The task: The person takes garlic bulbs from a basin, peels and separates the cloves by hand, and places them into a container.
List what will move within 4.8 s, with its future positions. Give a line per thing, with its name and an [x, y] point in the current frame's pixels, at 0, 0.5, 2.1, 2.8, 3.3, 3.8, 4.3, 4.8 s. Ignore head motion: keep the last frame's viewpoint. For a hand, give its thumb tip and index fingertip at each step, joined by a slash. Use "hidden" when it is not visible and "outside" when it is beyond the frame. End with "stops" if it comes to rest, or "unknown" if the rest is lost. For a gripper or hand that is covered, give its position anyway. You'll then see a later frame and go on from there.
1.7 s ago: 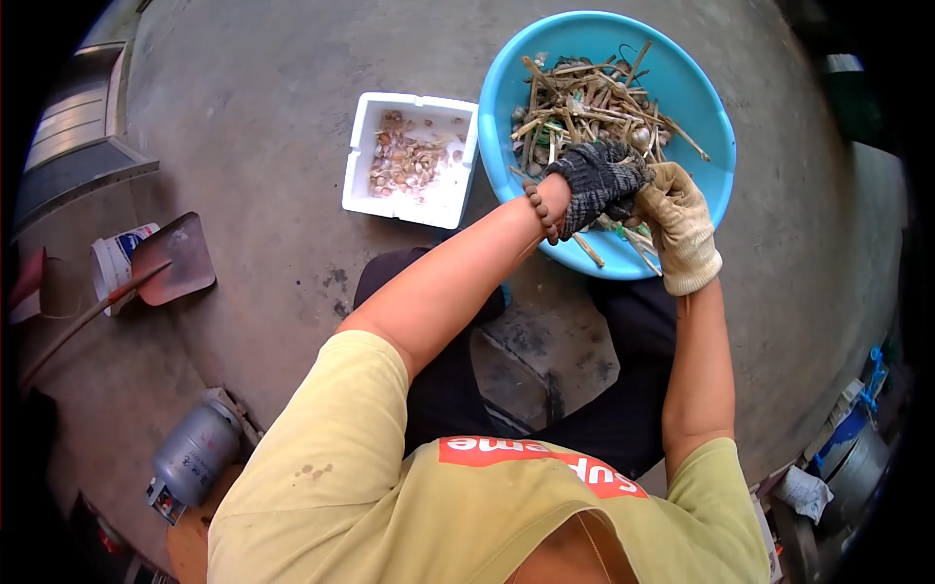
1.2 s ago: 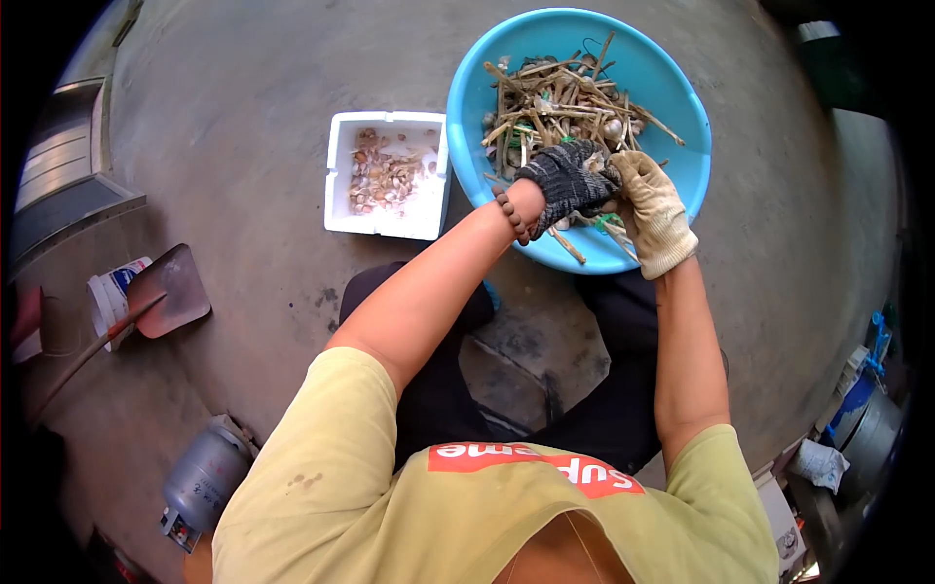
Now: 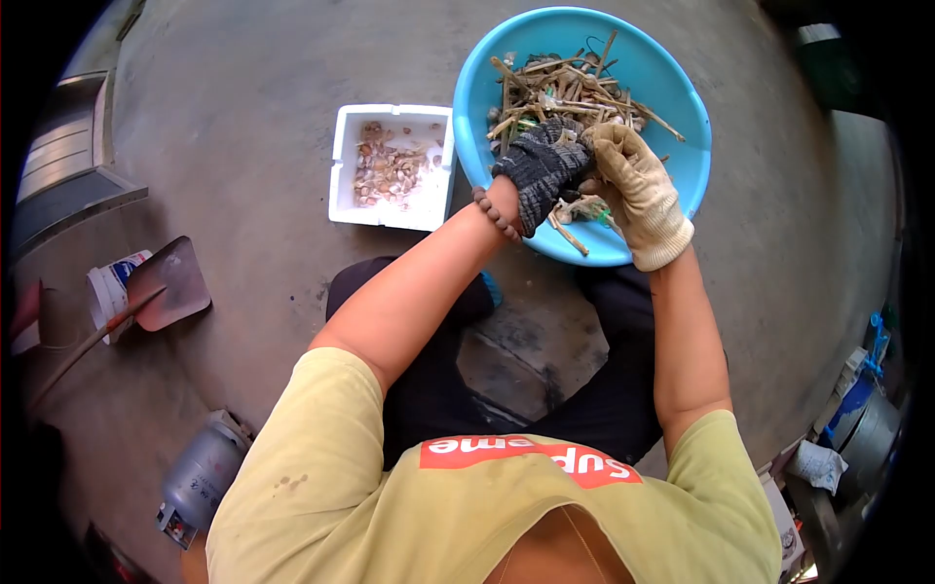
white foam box: [392, 166] [392, 166] [415, 152] [357, 148] [637, 53] [725, 284] [694, 271] [680, 275]
partial garlic bulb: [576, 137] [566, 153] [312, 123] [371, 102] [658, 191] [706, 189] hidden hidden
left hand: [579, 177]/[599, 156] [552, 174]/[570, 164] [289, 110]/[296, 116] [350, 82]/[372, 85] [670, 171]/[675, 165] [706, 197]/[709, 181] [704, 229]/[710, 212] [735, 368]/[744, 349]
right hand: [609, 138]/[596, 132] [543, 179]/[550, 156] [404, 169]/[427, 165] [406, 191]/[422, 182] [687, 152]/[689, 152] [712, 316]/[707, 319] [665, 313]/[659, 320] [757, 331]/[752, 315]

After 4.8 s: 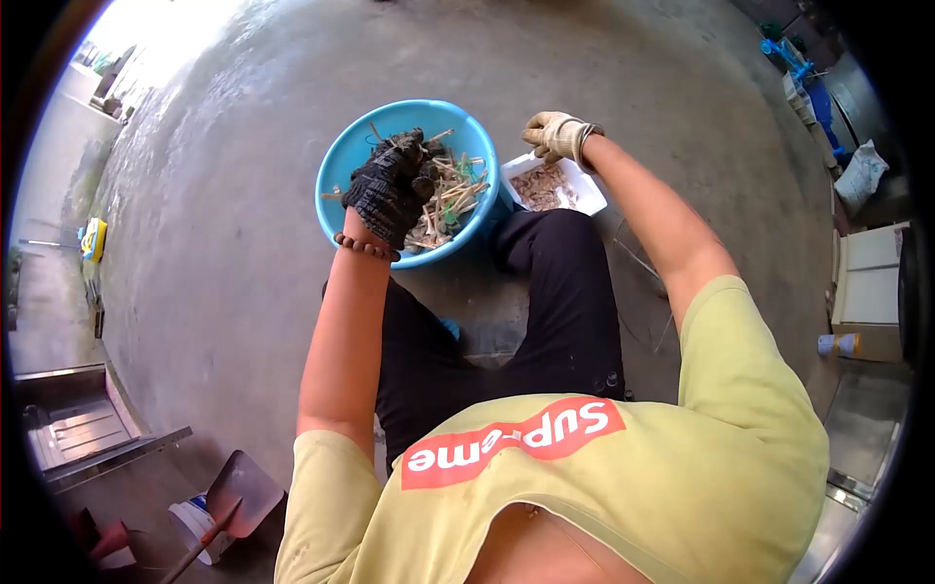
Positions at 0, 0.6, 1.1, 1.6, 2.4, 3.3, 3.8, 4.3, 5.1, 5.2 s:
partial garlic bulb: hidden hidden hidden hidden hidden hidden hidden [434, 140] [476, 122] [477, 127]
left hand: [417, 156]/[419, 149] [311, 256]/[324, 240] [320, 303]/[313, 279] [345, 440]/[350, 441] [402, 510]/[403, 501] [354, 389]/[361, 386] [394, 220]/[381, 194] [431, 148]/[435, 145] [479, 139]/[478, 129] [478, 142]/[478, 131]
right hand: [522, 137]/[527, 138] [487, 201]/[492, 186] [590, 297]/[590, 281] [650, 411]/[646, 401] [664, 422]/[656, 417] [679, 371]/[672, 366] [401, 106]/[402, 107] [443, 131]/[442, 137] [474, 126]/[477, 125] [477, 132]/[479, 129]

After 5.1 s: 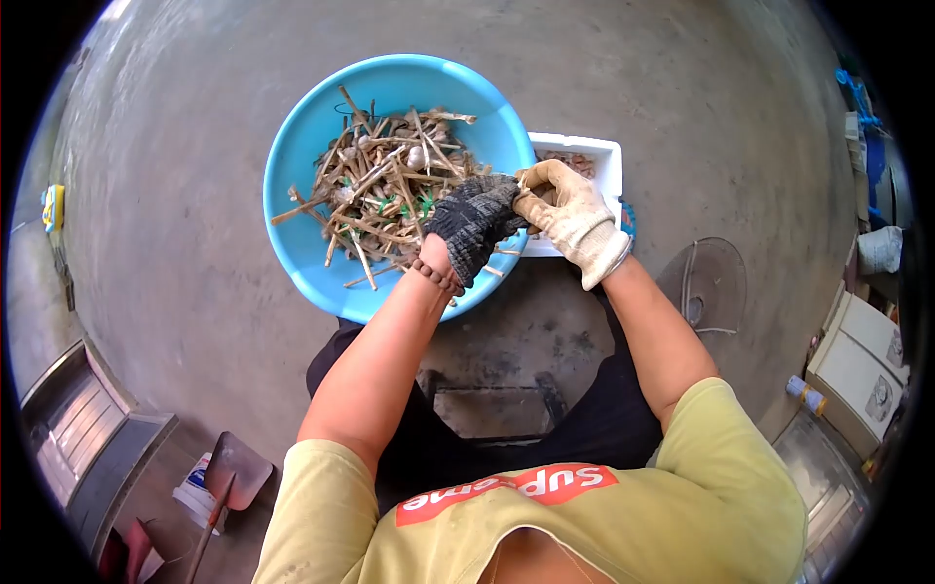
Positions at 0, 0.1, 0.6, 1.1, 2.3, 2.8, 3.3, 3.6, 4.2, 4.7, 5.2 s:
partial garlic bulb: [522, 187] [521, 193] [506, 203] [528, 205] [558, 247] [559, 246] [542, 231] [544, 229] [541, 239] [574, 221] hidden
left hand: [519, 220]/[522, 199] [517, 225]/[520, 204] [503, 227]/[500, 211] [530, 233]/[535, 213] [546, 244]/[552, 252] [548, 244]/[554, 242] [550, 244]/[545, 226] [544, 246]/[536, 229] [549, 255]/[538, 216] [530, 246]/[523, 216] [434, 217]/[433, 204]
right hand: [518, 204]/[521, 191] [519, 208]/[523, 194] [509, 219]/[513, 209] [531, 224]/[535, 209] [557, 261]/[557, 245] [559, 258]/[566, 249] [550, 241]/[550, 237] [554, 234]/[549, 233] [551, 232]/[546, 235] [593, 205]/[588, 198] [546, 262]/[554, 232]

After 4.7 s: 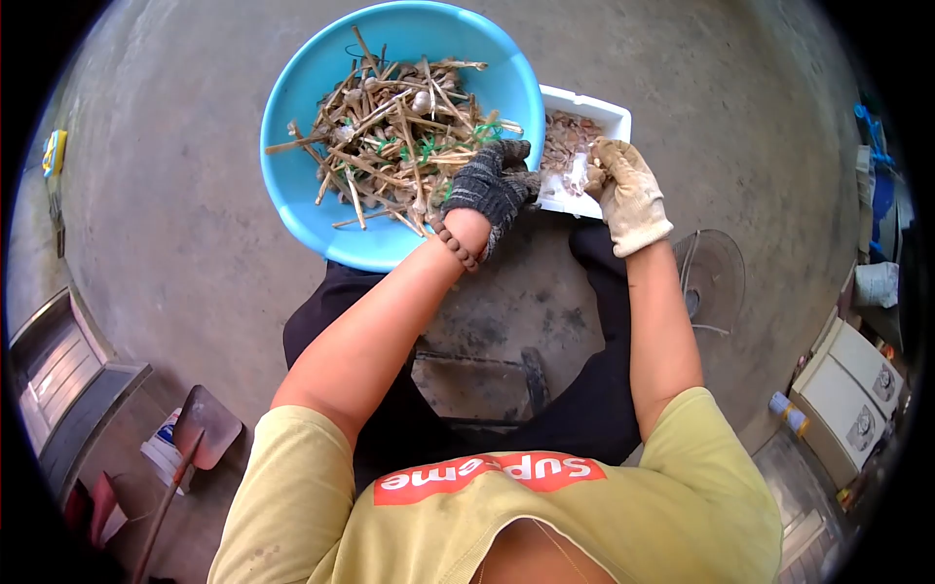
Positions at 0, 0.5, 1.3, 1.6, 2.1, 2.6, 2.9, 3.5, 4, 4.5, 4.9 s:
white foam box: [579, 152] [574, 154] [517, 260] stops
whole garlic bulb: hidden hidden hidden hidden [391, 208] [369, 138] [273, 145] [426, 167] [326, 148] [442, 167] [450, 185]
garlic stalks tied with green twine: hidden hidden [426, 210] [423, 208] [408, 196] [418, 124] [305, 76] [487, 120] [389, 71] [541, 111] [496, 99]
left hand: [535, 181]/[529, 152] [435, 139]/[435, 127] [318, 124]/[337, 113] [303, 123]/[329, 108] [308, 122]/[326, 108] [386, 155]/[366, 122] [293, 114]/[299, 114] [442, 188]/[425, 141] [292, 126]/[322, 134] [462, 171]/[441, 155] [466, 197]/[454, 172]
right hand: [605, 147]/[600, 143] [547, 220]/[557, 192] [472, 291]/[482, 272] [478, 191]/[487, 170] [473, 164]/[476, 172] [558, 107]/[535, 117] [566, 102]/[573, 90] [507, 123]/[494, 120] [492, 122]/[507, 120] [467, 140]/[459, 143] [446, 151]/[437, 140]

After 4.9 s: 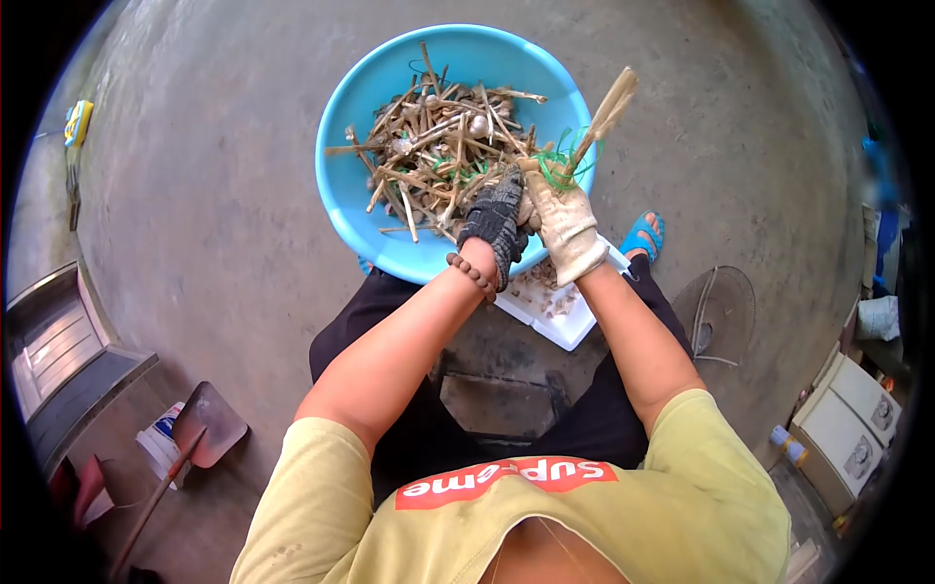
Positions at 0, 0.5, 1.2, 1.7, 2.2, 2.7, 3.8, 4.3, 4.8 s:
whole garlic bulb: [524, 209] [493, 177] [510, 196] [512, 205] [518, 204] [512, 189] [530, 189] stops
left hand: [534, 221]/[521, 197] [466, 135]/[503, 148] [518, 217]/[504, 174] [507, 208]/[494, 159] [526, 204]/[509, 163] [511, 199]/[501, 169] [525, 226]/[530, 195] [516, 211]/[523, 178] [513, 206]/[519, 171]
right hand: [534, 177]/[521, 165] [544, 157]/[529, 164] [510, 203]/[508, 192] [515, 193]/[514, 194] [541, 175]/[533, 178] [545, 177]/[534, 168] [530, 195]/[537, 185] [537, 173]/[535, 169] [537, 177]/[528, 171]

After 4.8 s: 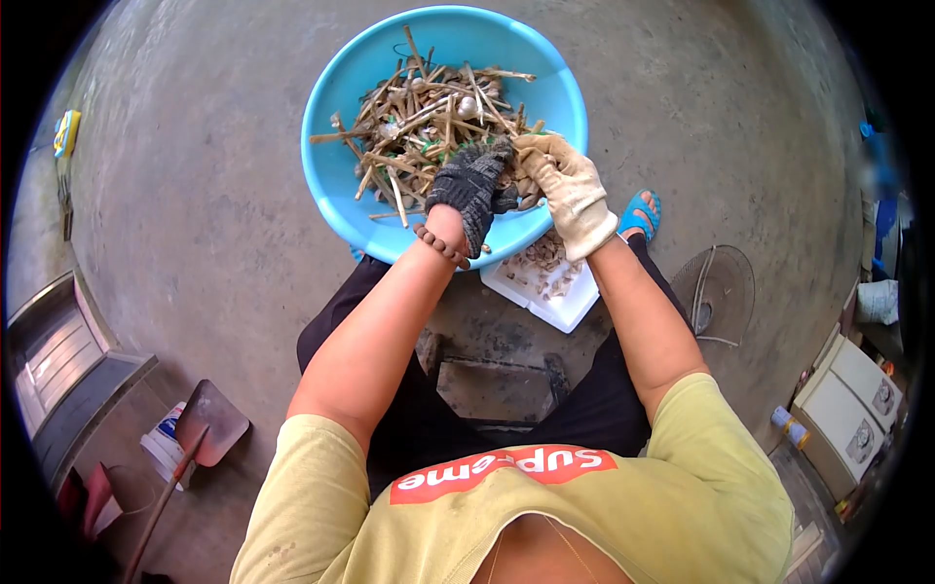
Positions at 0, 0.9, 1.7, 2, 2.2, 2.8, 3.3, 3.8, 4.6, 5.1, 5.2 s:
left hand: [502, 186]/[507, 150] [506, 181]/[512, 152] [530, 175]/[518, 152] [506, 185]/[520, 167] [498, 178]/[513, 158] [509, 187]/[515, 166] [513, 192]/[510, 176] [526, 198]/[516, 173] [519, 188]/[525, 171] [523, 172]/[505, 140] [525, 176]/[510, 148]
right hand: [525, 155]/[516, 149] [527, 159]/[521, 158] [533, 147]/[523, 152] [526, 150]/[519, 155] [532, 155]/[521, 153] [510, 167]/[515, 158] [517, 160]/[517, 161] [524, 168]/[524, 165] [539, 148]/[535, 147] stops

